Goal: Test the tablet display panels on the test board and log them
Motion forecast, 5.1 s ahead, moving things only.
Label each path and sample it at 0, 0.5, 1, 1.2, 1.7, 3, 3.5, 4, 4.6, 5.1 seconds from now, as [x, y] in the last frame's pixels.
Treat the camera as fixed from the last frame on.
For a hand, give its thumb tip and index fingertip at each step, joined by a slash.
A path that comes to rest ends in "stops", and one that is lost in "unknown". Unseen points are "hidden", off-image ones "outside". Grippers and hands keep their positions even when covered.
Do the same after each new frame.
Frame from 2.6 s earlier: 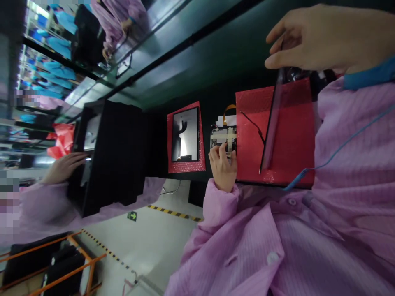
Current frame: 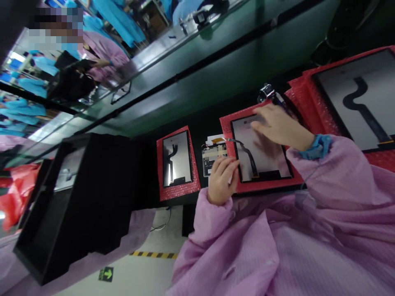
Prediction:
tablet display panel with black ribbon cable: [260, 148] [257, 144] [257, 144] [257, 144] [256, 146] [190, 150] [182, 156] [176, 161] stops
red bubble wrap sleeve: [260, 150] [260, 150] [260, 150] [260, 150] [255, 149] [192, 151] [183, 158] [177, 162] stops
left hand: [236, 168]/[241, 161] [231, 141]/[230, 148] [231, 142]/[230, 150] [230, 140]/[229, 149] [260, 163]/[247, 139] [181, 166]/[175, 163] unknown
right hand: [251, 124]/[249, 117] [237, 145]/[239, 147] [235, 145]/[239, 147] [234, 143]/[238, 147] [258, 106]/[261, 105] [258, 107]/[257, 104] [265, 102]/[267, 80] [259, 101]/[264, 85] [265, 101]/[260, 86] [267, 104]/[278, 74]

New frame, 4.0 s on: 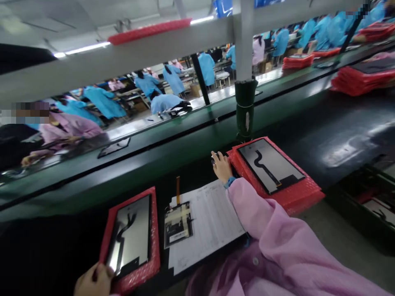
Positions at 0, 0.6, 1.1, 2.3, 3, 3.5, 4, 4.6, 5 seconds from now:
tablet display panel with black ribbon cable: [270, 165] [270, 165] [270, 165] [270, 180] [220, 202] [218, 198] [217, 200] stops
red bubble wrap sleeve: [272, 169] [272, 169] [272, 169] [271, 185] [221, 206] [219, 203] stops
blue pen: [233, 171] [233, 171] [233, 171] [233, 171] [233, 171] [233, 171] [233, 171] [227, 163] [201, 178]
left hand: [98, 263]/[100, 272] [99, 267]/[104, 263] [95, 268]/[92, 264] [257, 191]/[251, 188] [206, 216]/[201, 209] [212, 228]/[204, 214] [183, 197]/[184, 191] [201, 198]/[203, 195] [198, 196]/[202, 195]
right hand: [211, 164]/[212, 155] [216, 164]/[211, 154] [215, 167]/[217, 150] [260, 218]/[258, 222] [240, 210]/[237, 198] [236, 210]/[235, 204] [210, 176]/[208, 174] [228, 169]/[227, 162] [194, 182]/[197, 183]

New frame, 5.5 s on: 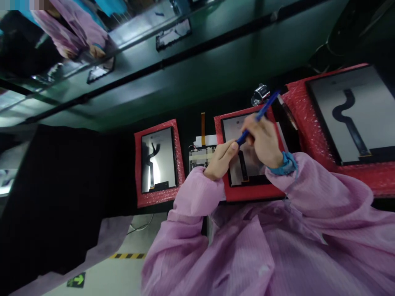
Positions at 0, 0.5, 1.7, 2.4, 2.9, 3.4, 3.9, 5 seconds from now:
blue pen: [259, 115] [290, 169] outside outside [314, 152] [256, 135] [276, 101] [277, 126]
blue pen cap: [240, 141] [242, 142] [243, 144] [241, 147] [242, 152] [240, 154] hidden hidden
orange test board flex cable: [203, 129] [203, 129] [203, 129] [203, 129] [203, 129] [203, 129] [203, 129] [195, 130]
left hand: [236, 144]/[232, 158] [244, 142]/[236, 154] [246, 146]/[237, 155] [243, 148]/[237, 157] [243, 156]/[243, 157] [242, 158]/[244, 160] [223, 134]/[224, 135] [194, 128]/[199, 121]
right hand: [259, 102]/[257, 122] [260, 160]/[267, 166] outside [392, 138]/outside [282, 136]/[277, 156] [234, 140]/[233, 148] [261, 119]/[264, 113] [232, 149]/[230, 118]

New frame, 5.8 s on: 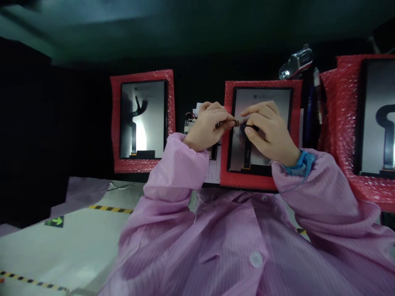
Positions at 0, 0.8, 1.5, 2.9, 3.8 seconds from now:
orange test board flex cable: [226, 123] [229, 125] [232, 124] [223, 107] [216, 110]
left hand: [234, 121]/[236, 126] [235, 125]/[232, 133] [243, 128]/[235, 132] [219, 107]/[225, 106] [213, 157]/[218, 144]
right hand: [245, 128]/[246, 134] [242, 129]/[242, 136] [241, 131]/[243, 136] [241, 127]/[237, 122] [285, 133]/[284, 125]

